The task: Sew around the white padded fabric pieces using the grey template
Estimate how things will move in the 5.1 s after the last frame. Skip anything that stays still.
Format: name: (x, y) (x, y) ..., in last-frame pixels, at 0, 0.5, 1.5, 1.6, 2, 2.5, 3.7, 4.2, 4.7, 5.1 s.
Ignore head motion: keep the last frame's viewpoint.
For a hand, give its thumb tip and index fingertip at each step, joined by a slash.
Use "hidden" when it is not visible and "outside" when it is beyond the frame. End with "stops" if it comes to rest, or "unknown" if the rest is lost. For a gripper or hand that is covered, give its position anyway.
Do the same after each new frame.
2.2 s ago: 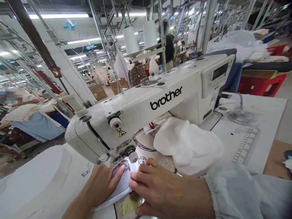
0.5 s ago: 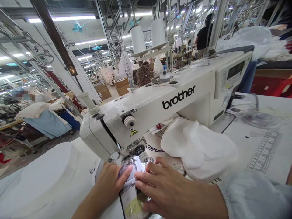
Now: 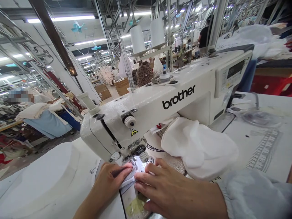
grey template: (109, 175) (103, 176) (100, 181) (100, 179) (98, 177) (96, 186) (93, 197) (93, 200) (94, 203) (96, 202)
white padded fabric piece: (127, 184) (127, 185) (127, 185) (128, 185) (128, 185) (129, 194) (132, 202) (137, 204) (140, 207) (142, 207)
left hand: (130, 167)/(132, 170) (129, 171)/(133, 169) (129, 171)/(132, 168) (128, 172)/(132, 167) (125, 180)/(131, 166) (128, 182)/(134, 170) (130, 184)/(134, 171) (130, 184)/(135, 171) (131, 183)/(135, 170) (131, 182)/(133, 168)
right hand: (143, 202)/(138, 188) (143, 202)/(139, 187) (145, 203)/(143, 188) (145, 202)/(143, 188) (144, 203)/(147, 190) (143, 197)/(145, 184) (143, 193)/(146, 179) (144, 188)/(147, 179) (144, 187)/(148, 183) (144, 187)/(151, 181)

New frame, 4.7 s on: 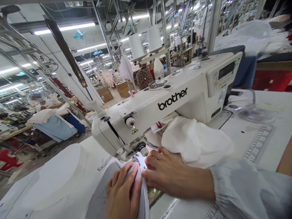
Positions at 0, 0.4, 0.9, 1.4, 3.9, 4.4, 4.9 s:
grey template: (103, 195) (104, 195) (105, 197) (106, 203) hidden hidden hidden
white padded fabric piece: (143, 198) (145, 199) (147, 200) (144, 205) hidden (118, 185) (114, 182)
right hand: (146, 180)/(150, 177) (146, 180)/(153, 175) (153, 171)/(150, 174) outside unknown

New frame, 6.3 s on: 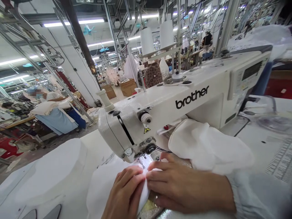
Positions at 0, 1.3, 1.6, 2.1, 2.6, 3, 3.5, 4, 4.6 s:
white padded fabric piece: (109, 189) (108, 188) (107, 188) (108, 189) (110, 199) (114, 197) (121, 195) (112, 187) (115, 188)
left hand: (140, 183)/(147, 177) (142, 185)/(146, 176) (140, 181)/(145, 174) (137, 178)/(143, 169) (139, 180)/(143, 170) (129, 184)/(133, 167) (119, 187)/(120, 164) (135, 192)/(144, 176) (139, 190)/(144, 175)
right hand: (154, 200)/(156, 193) (154, 195)/(155, 184) (154, 193)/(154, 182) (153, 188)/(152, 176) (154, 193)/(151, 180) (155, 205)/(155, 192) (154, 207)/(151, 189) (154, 215)/(152, 194) (153, 206)/(156, 191)

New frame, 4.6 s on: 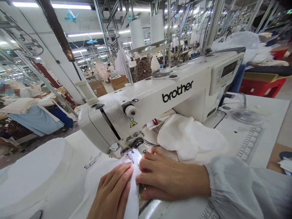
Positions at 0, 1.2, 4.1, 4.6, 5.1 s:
white padded fabric piece: (103, 186) (110, 185) (106, 178) (105, 178) (107, 180)
right hand: (140, 199)/(144, 184) (145, 181)/(138, 175) (145, 191)/(153, 184) (144, 187)/(153, 185) (144, 186)/(153, 183)

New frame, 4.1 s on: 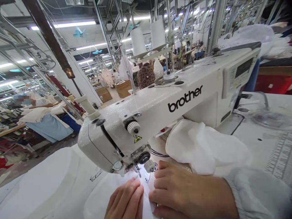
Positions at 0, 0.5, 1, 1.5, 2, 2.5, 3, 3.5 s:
right hand: (155, 214)/(164, 204) (154, 209)/(164, 205) (153, 207)/(164, 203) (153, 207)/(163, 202) (151, 189)/(161, 194) (149, 186)/(160, 190) stops

